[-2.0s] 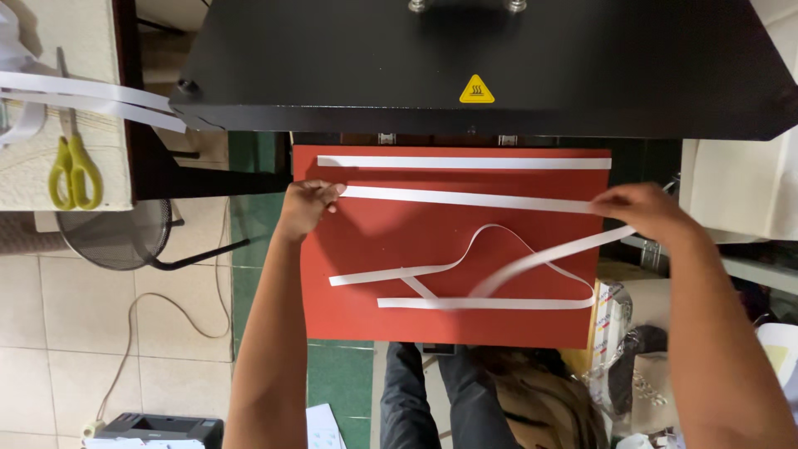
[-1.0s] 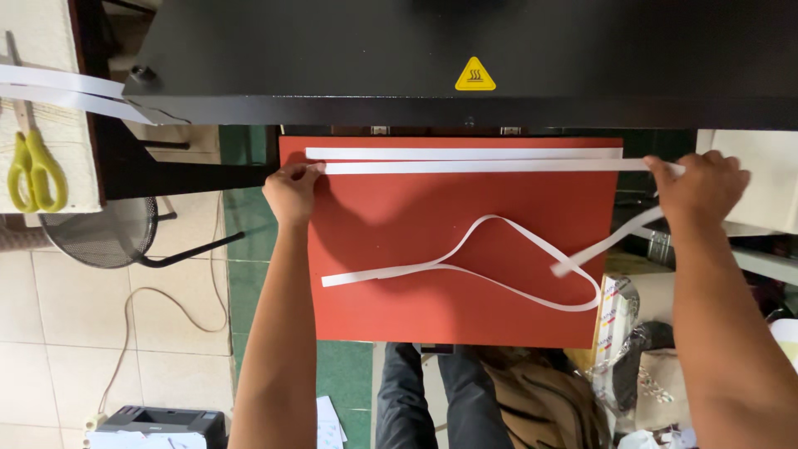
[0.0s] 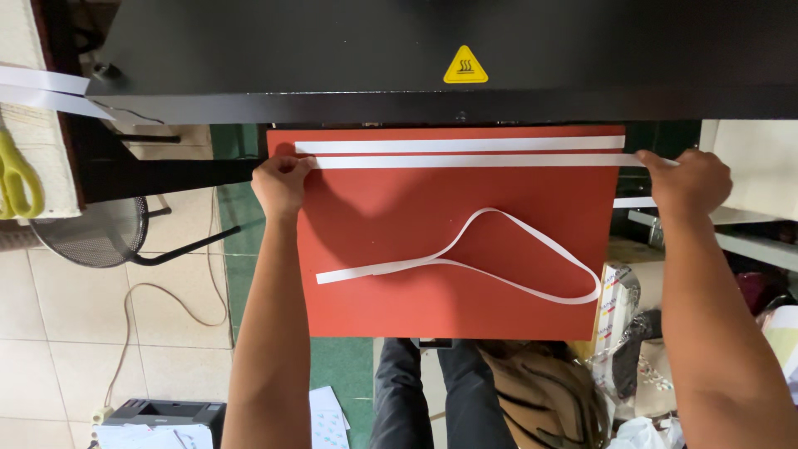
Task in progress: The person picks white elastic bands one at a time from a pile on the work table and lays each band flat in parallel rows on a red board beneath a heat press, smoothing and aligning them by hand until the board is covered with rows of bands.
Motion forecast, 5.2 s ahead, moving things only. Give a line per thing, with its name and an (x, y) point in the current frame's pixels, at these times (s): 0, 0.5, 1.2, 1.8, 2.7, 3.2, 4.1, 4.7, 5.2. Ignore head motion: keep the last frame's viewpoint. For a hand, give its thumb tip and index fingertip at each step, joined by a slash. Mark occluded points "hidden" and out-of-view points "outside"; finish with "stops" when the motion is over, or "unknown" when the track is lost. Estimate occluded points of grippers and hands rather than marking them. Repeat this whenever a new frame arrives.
white elastic band: (471, 160) (464, 160) (464, 160) (464, 160) (464, 160) (464, 156) (449, 154) stops
white elastic band: (501, 213) (492, 218) (494, 193) (465, 183) (465, 179) (450, 174) stops
left hand: (314, 154)/(299, 159) (446, 241)/(428, 213) (320, 183)/(319, 185) (322, 176)/(308, 181) (339, 169)/(315, 161) (310, 148)/(306, 147) (365, 207)/(334, 169) (364, 207)/(331, 168) (279, 302)/(256, 268)
right hand: (637, 152)/(673, 179) (482, 215)/(492, 205) (645, 203)/(661, 206) (590, 188)/(618, 171) (509, 208)/(545, 165) (506, 204)/(543, 158) (511, 209)/(550, 164) (501, 210)/(549, 159) (546, 258)/(579, 197)

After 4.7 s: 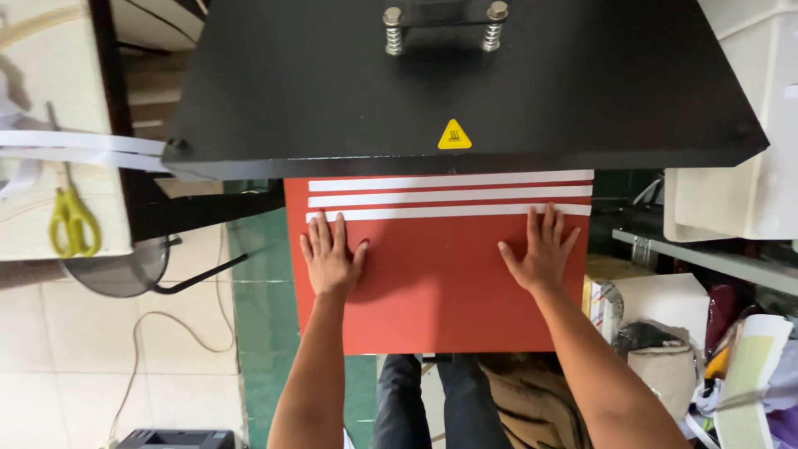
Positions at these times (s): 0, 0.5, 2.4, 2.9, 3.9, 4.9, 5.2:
white elastic band: hidden hidden hidden outside (481, 323) (452, 230) (448, 231)
left hand: (369, 237)/(339, 203) (298, 325)/(276, 295) unknown
right hand: (490, 237)/(530, 191) (530, 279)/(556, 226) (157, 361)/(184, 307) unknown

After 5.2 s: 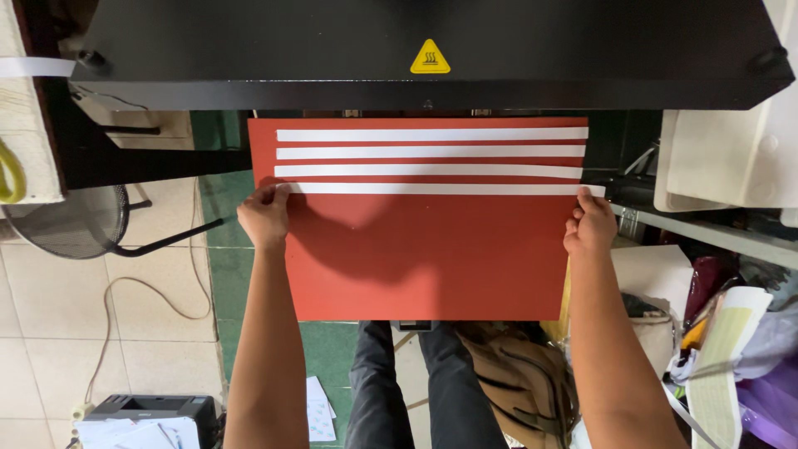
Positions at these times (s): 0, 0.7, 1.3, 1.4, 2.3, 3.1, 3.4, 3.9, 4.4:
white elastic band: hidden hidden hidden hidden outside outside outside (137, 265) (430, 329)
left hand: (283, 179)/(278, 183) (287, 179)/(277, 181) (321, 281)/(295, 246) (329, 344)/(312, 305) outside outside outside outside (401, 304)/(404, 298)
right hand: (584, 177)/(588, 183) (584, 171)/(597, 181) (524, 256)/(566, 225) (510, 298)/(545, 262) (107, 303)/(130, 244) outside (97, 224)/(137, 228) (654, 303)/(653, 289) (454, 296)/(444, 276)

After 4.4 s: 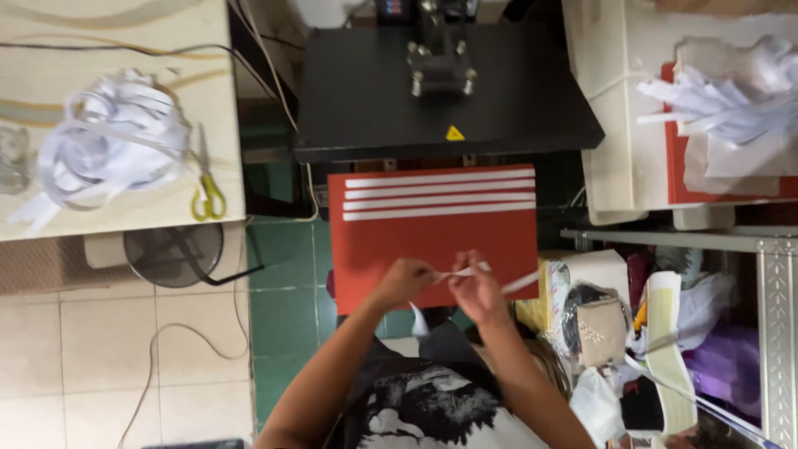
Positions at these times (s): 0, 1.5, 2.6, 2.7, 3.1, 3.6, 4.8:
white elastic band: (459, 272) (441, 224) stops
left hand: (436, 273)/(436, 274) (342, 231)/(335, 230) (345, 226)/(338, 227) (345, 227)/(340, 226) (374, 267)/(359, 240) (372, 327)/(363, 308) (166, 177)/(165, 162)
right hand: (470, 253)/(462, 245) (528, 211)/(542, 217) (529, 213)/(541, 218) (528, 211)/(539, 212) (506, 242)/(524, 218) (452, 278)/(450, 264) (296, 206)/(280, 219)

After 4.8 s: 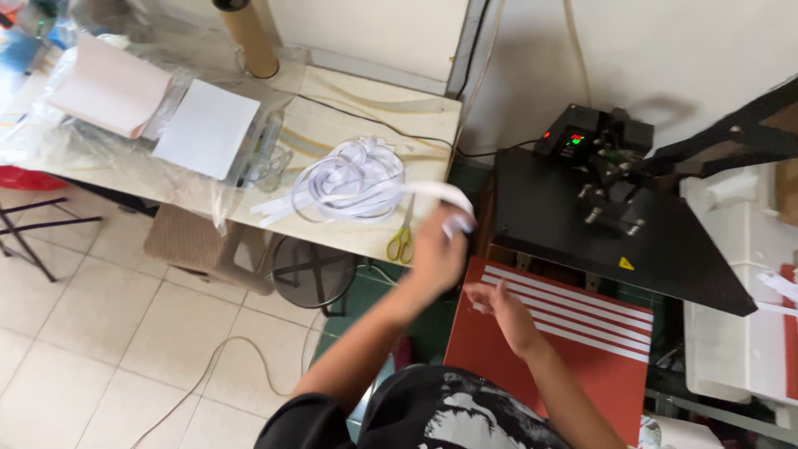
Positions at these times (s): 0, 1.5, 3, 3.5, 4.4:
white elastic band: (434, 191) (611, 401) (561, 351) (563, 348) (572, 347)
left hand: (454, 231)/(464, 222) (533, 382)/(528, 384) (468, 325)/(461, 325) (472, 323)/(468, 322) (428, 321)/(428, 311)
right hand: (500, 282)/(467, 286) (651, 399)/(644, 397) (637, 374)/(640, 382) (639, 367)/(641, 374) (517, 322)/(512, 310)

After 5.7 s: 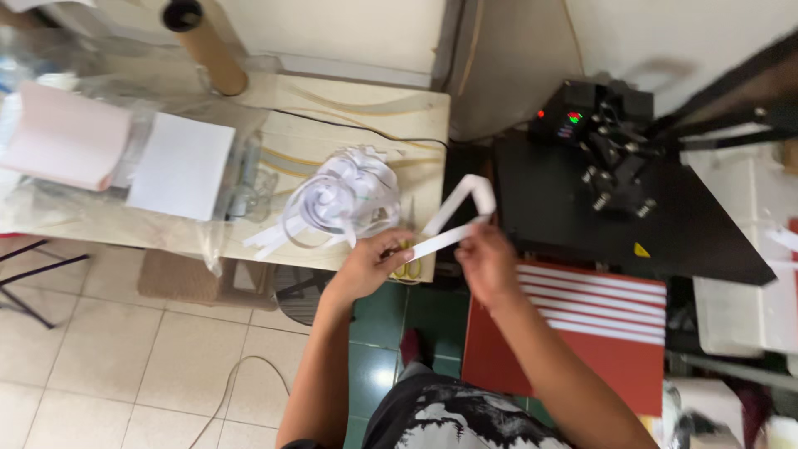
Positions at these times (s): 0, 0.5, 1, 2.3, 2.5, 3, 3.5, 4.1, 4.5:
white elastic band: (451, 236) (568, 312) (676, 401) (572, 345) (570, 346) (570, 346) (570, 347) (574, 344) (581, 340)
left hand: (409, 255)/(411, 246) (571, 344)/(566, 344) (630, 413)/(625, 412) (483, 331)/(478, 333) (479, 330)/(471, 330) (478, 331)/(470, 331) (477, 332)/(470, 332) (484, 333)/(479, 324) (514, 383)/(505, 358)
right hand: (480, 225)/(480, 228) (596, 332)/(585, 329) (656, 410)/(631, 395) (642, 351)/(645, 358) (640, 352)/(643, 360) (641, 352)/(644, 361) (644, 354)/(648, 361) (645, 348)/(645, 351) (604, 355)/(596, 347)

